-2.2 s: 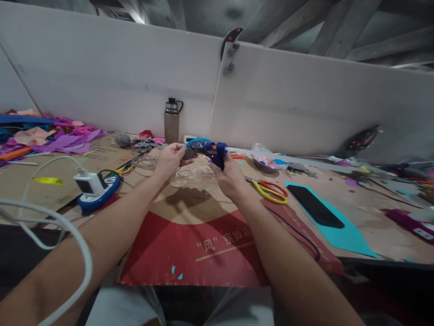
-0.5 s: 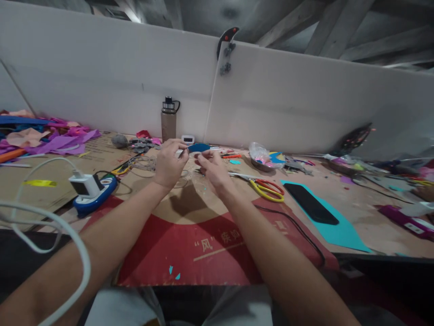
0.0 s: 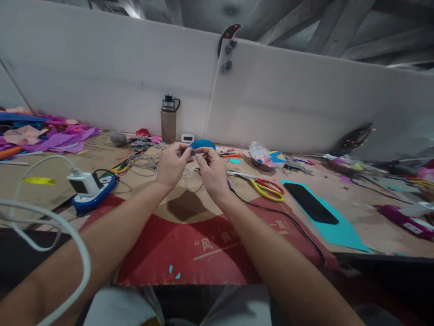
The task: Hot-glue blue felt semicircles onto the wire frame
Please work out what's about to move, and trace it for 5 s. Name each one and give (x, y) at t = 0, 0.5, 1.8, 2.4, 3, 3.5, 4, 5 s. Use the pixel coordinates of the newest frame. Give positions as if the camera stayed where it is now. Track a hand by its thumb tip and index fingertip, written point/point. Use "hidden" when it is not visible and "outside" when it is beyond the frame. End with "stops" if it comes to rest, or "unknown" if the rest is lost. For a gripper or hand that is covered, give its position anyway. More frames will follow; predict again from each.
blue felt semicircle with gray base: (202, 145) (206, 145) (209, 145) (212, 145) (206, 146) (205, 140) (197, 145) (194, 146)
left hand: (193, 148)/(194, 149) (194, 148)/(192, 149) (193, 152)/(194, 150) (194, 154)/(198, 152) (201, 158)/(203, 157) (206, 159)/(208, 161) (203, 163)/(202, 164) (200, 159)/(197, 160)
right hand: (198, 154)/(196, 152) (202, 154)/(197, 152) (207, 152)/(204, 155) (206, 152)/(206, 157) (203, 154)/(203, 158) (206, 155)/(205, 157) (204, 159)/(203, 160) (208, 160)/(210, 158)

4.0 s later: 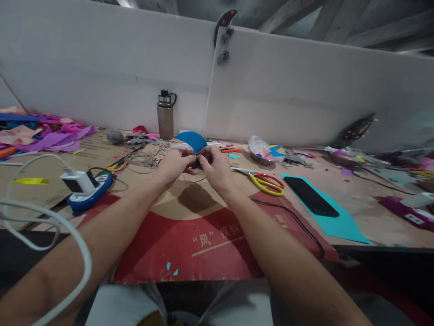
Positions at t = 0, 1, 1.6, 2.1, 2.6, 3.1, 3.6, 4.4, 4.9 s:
blue hot glue gun: (199, 166) (199, 166) (199, 166) (199, 166) (213, 167) (208, 137) (206, 142) stops
blue felt semicircle with gray base: (193, 140) (190, 142) (180, 136) (171, 130) stops
left hand: (200, 158)/(199, 160) (197, 155)/(193, 156) (187, 146)/(185, 150) (179, 140)/(179, 143) (177, 141)/(177, 143) (176, 144)/(177, 146) (181, 144)/(180, 149) stops
right hand: (200, 155)/(200, 156) (205, 155)/(207, 154) (196, 162)/(194, 167) (205, 158)/(205, 172) (215, 173)/(217, 172) (211, 156)/(213, 146) (209, 158)/(208, 147) stops

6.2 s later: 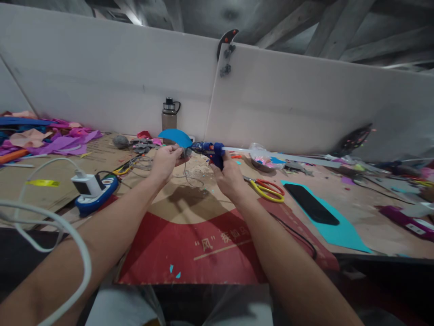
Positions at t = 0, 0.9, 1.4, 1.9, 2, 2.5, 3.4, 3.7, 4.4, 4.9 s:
blue hot glue gun: (212, 150) (211, 150) (210, 150) (214, 150) (214, 150) (221, 157) (224, 175) stops
blue felt semicircle with gray base: (176, 138) (177, 138) (178, 137) (174, 136) (174, 136) (176, 137) (182, 141) (184, 145) stops
left hand: (184, 148)/(184, 151) (185, 148)/(185, 152) (187, 148)/(185, 153) (183, 146)/(182, 149) (182, 146)/(181, 149) (184, 147)/(182, 149) (183, 152)/(185, 152) (190, 156)/(189, 158) (193, 155)/(192, 157) (193, 155)/(192, 157)
right hand: (213, 164)/(213, 154) (212, 164)/(211, 153) (210, 165)/(209, 154) (214, 163)/(214, 154) (214, 163)/(214, 154) (215, 166)/(217, 163) (184, 158)/(190, 157) (195, 158)/(195, 159) (205, 156)/(205, 159) (205, 156)/(206, 159)

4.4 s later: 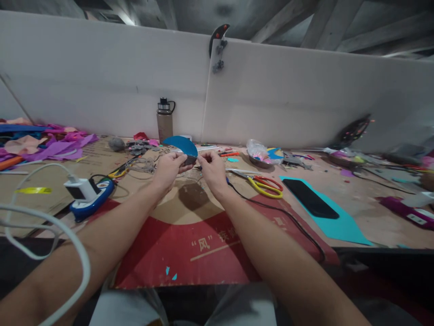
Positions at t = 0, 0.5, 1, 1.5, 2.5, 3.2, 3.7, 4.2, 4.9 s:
blue hot glue gun: (204, 170) (204, 170) (204, 170) (204, 170) (204, 170) (204, 170) (212, 171) (224, 154) (212, 145)
blue felt semicircle with gray base: (182, 145) (182, 144) (184, 144) (193, 146) (201, 150) (183, 141) (183, 141) (183, 145) (183, 147)
left hand: (188, 155)/(187, 157) (188, 155)/(187, 157) (187, 156)/(187, 156) (193, 160)/(192, 157) (190, 155)/(188, 156) (170, 147)/(167, 147) (170, 146)/(167, 147) (171, 150)/(169, 151) (172, 151)/(170, 153)
right hand: (200, 156)/(200, 158) (200, 156)/(201, 158) (198, 158)/(200, 159) (197, 158)/(196, 160) (195, 159)/(190, 159) (186, 177)/(186, 184) (216, 174)/(221, 176) (220, 164)/(221, 159) (206, 161)/(207, 153)

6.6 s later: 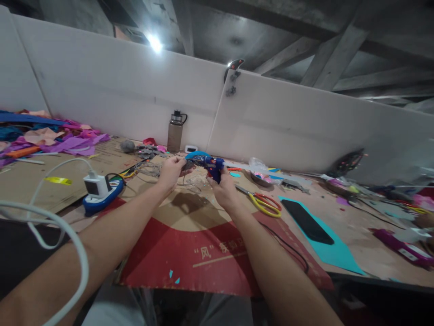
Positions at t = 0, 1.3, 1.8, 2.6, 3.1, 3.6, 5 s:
right hand: (209, 177)/(210, 169) (208, 177)/(209, 170) (210, 177)/(212, 169) (209, 177)/(210, 170) (208, 177)/(209, 168) (210, 177)/(211, 168) (200, 170)/(205, 165)

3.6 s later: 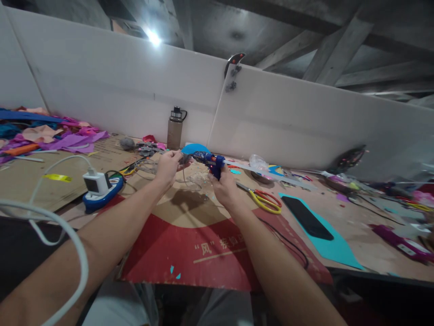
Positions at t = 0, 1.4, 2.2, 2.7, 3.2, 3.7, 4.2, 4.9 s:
blue felt semicircle with gray base: (195, 149) (200, 154) (210, 155) (209, 155) (211, 155) (212, 157) (209, 159) (196, 150)
left hand: (185, 153)/(183, 156) (190, 158)/(191, 158) (197, 156)/(195, 159) (196, 155)/(195, 158) (198, 156)/(197, 158) (198, 158)/(196, 158) (208, 170)/(205, 163) (203, 162)/(199, 163)
right hand: (210, 174)/(211, 165) (200, 167)/(204, 162) (206, 163)/(204, 164) (210, 162)/(209, 165) (208, 162)/(206, 163) stops

